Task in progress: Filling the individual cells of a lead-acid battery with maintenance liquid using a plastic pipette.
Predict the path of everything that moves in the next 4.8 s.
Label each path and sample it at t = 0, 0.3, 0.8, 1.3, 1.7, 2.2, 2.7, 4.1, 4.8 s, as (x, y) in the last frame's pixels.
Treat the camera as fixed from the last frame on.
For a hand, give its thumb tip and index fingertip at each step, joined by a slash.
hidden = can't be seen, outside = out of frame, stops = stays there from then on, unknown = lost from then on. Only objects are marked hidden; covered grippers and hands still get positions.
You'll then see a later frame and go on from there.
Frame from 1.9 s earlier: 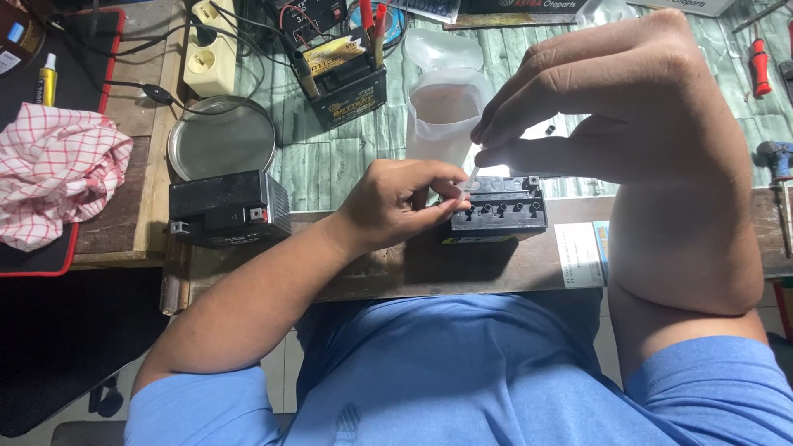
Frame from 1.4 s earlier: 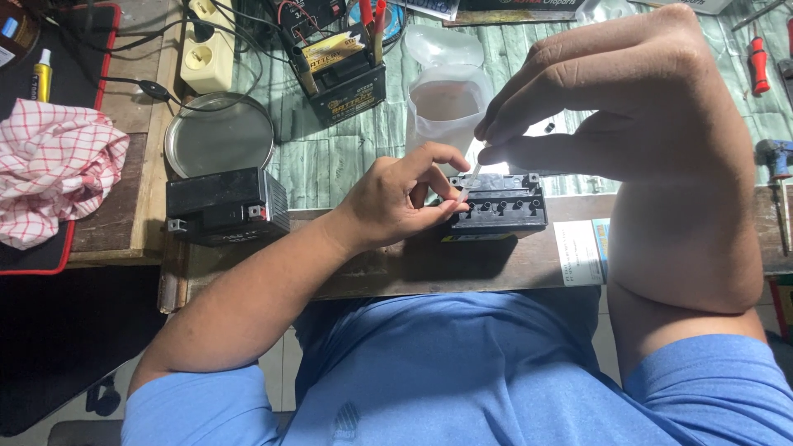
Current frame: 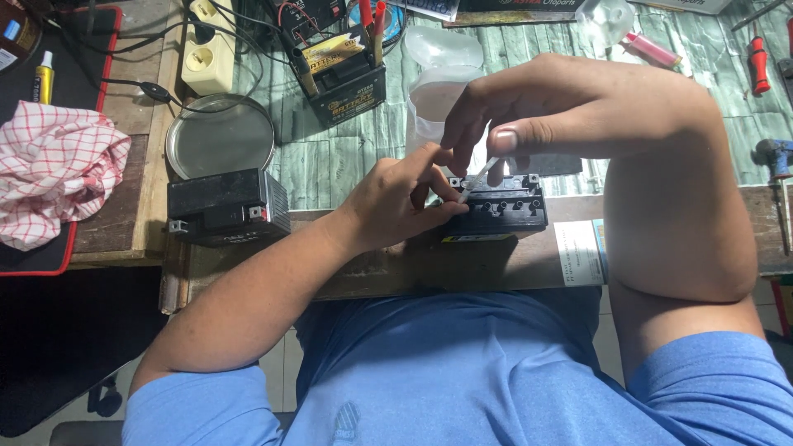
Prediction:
clear plastic syringe (pipette): (478, 177) (478, 178) (476, 179) (477, 179) (478, 177) (479, 178) (479, 176) hidden (509, 60)
left hand: (463, 209)/(453, 165) (460, 211)/(449, 148) (459, 212)/(450, 154) (459, 212)/(452, 158) (460, 212)/(444, 184) (460, 213)/(440, 182) (459, 212)/(449, 172) (432, 164)/(398, 96) (440, 167)/(399, 93)
right hand: (492, 145)/(449, 161) (488, 148)/(446, 168) (486, 141)/(443, 182) (489, 142)/(445, 179) (491, 138)/(446, 161) (490, 140)/(438, 166) (500, 150)/(435, 162) unknown

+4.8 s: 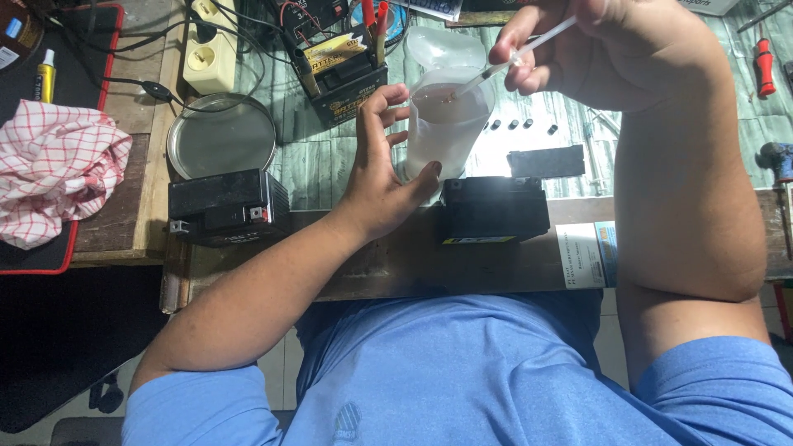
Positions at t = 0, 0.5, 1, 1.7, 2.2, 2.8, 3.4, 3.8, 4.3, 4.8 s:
clear plastic syringe (pipette): (512, 59) (505, 70) (492, 77) (540, 79) (483, 185) (477, 188) (470, 197) (467, 202) (468, 199) (469, 193)
left hand: (441, 167)/(401, 92) (442, 166)/(401, 92) (441, 166)/(404, 91) (416, 161)/(398, 94) (410, 160)/(397, 117) (417, 166)/(401, 126) (430, 204)/(418, 189) (453, 201)/(449, 191) (465, 206)/(458, 185) (462, 200)/(473, 182)
right hand: (584, 12)/(513, 44) (556, 30)/(512, 55) (538, 53)/(516, 59) (618, 44)/(600, 37) (514, 188)/(490, 180) (502, 186)/(481, 179) (495, 202)/(469, 190) (498, 207)/(472, 195) (479, 201)/(461, 196) (475, 200)/(463, 194)

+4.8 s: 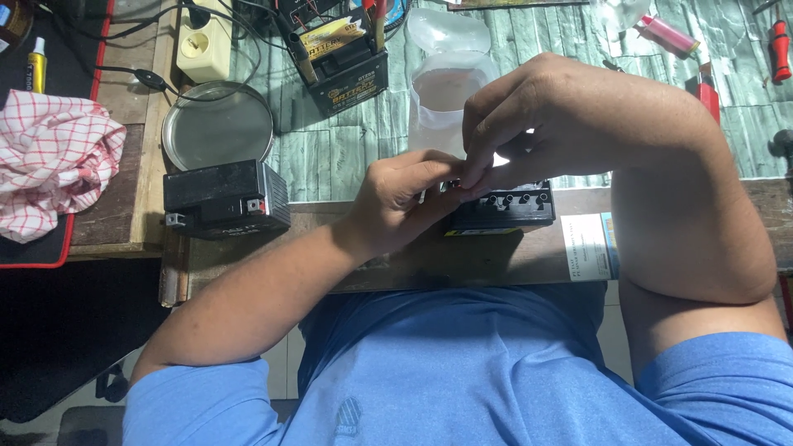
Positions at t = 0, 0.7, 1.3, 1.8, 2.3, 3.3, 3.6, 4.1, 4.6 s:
clear plastic syringe (pipette): (471, 185) (471, 178) (473, 175) (478, 167) (481, 167) (475, 168) (474, 174) stops
right hand: (476, 193)/(464, 186) (483, 185)/(480, 176) (476, 178)/(489, 160) (487, 112)/(504, 112) (497, 138)/(510, 119) (480, 131)/(499, 136) (489, 161)/(508, 154) (485, 168)/(492, 164) (491, 171)/(489, 162)

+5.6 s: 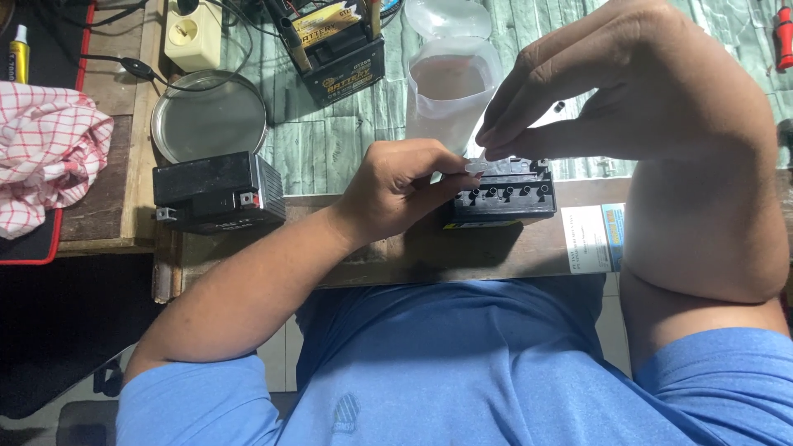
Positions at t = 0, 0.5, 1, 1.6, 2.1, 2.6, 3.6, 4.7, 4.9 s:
left hand: (471, 186)/(470, 175) (470, 186)/(466, 177) (469, 188)/(464, 171) (461, 189)/(451, 152) (469, 187)/(470, 175) (467, 196)/(470, 165) (466, 194)/(470, 167) stops
right hand: (497, 158)/(496, 148) (496, 160)/(493, 147) (490, 143)/(449, 119) (482, 141)/(432, 156) (493, 152)/(486, 145) (495, 143)/(516, 129) (498, 142)/(514, 116) stops

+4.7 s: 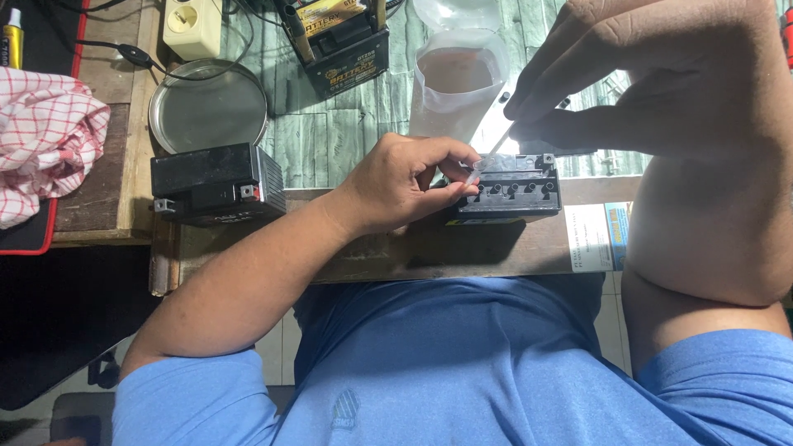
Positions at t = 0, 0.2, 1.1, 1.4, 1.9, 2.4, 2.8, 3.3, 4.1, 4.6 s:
left hand: (472, 184)/(478, 164) (473, 192)/(474, 167) (474, 192)/(476, 169) (473, 191)/(476, 169) (473, 193)/(476, 170) (475, 189)/(477, 185) (474, 194)/(473, 185) (474, 193)/(471, 184) (468, 191)/(471, 182) (470, 206)/(472, 161)
right hand: (507, 133)/(529, 113) (508, 133)/(530, 116) (516, 145)/(528, 111) (509, 151)/(524, 123) (505, 156)/(510, 134) (510, 149)/(530, 109) (512, 144)/(531, 110) (503, 148)/(521, 120) (520, 108)/(444, 150) (521, 108)/(452, 143)

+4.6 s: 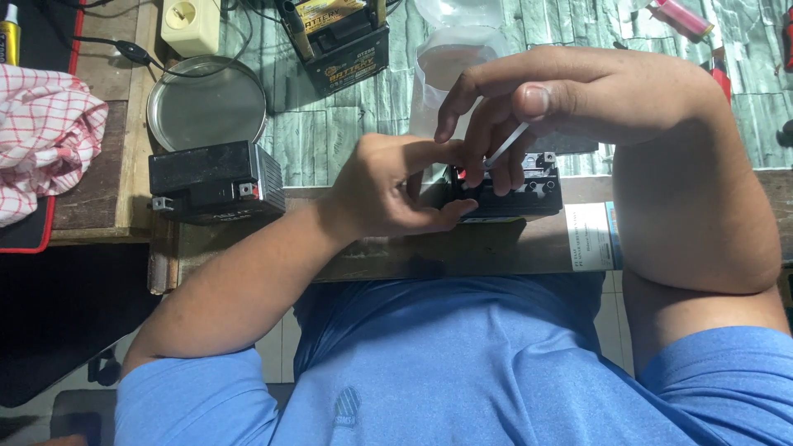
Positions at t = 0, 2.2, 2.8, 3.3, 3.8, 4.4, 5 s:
clear plastic syringe (pipette): (496, 156) hidden hidden hidden (549, 23) (487, 159) (475, 179)
left hand: (470, 205)/(472, 159) (448, 139)/(397, 34) (451, 139)/(398, 36) (453, 144)/(404, 43) (411, 130)/(391, 37) (413, 152)/(417, 116) (471, 190)/(469, 168)

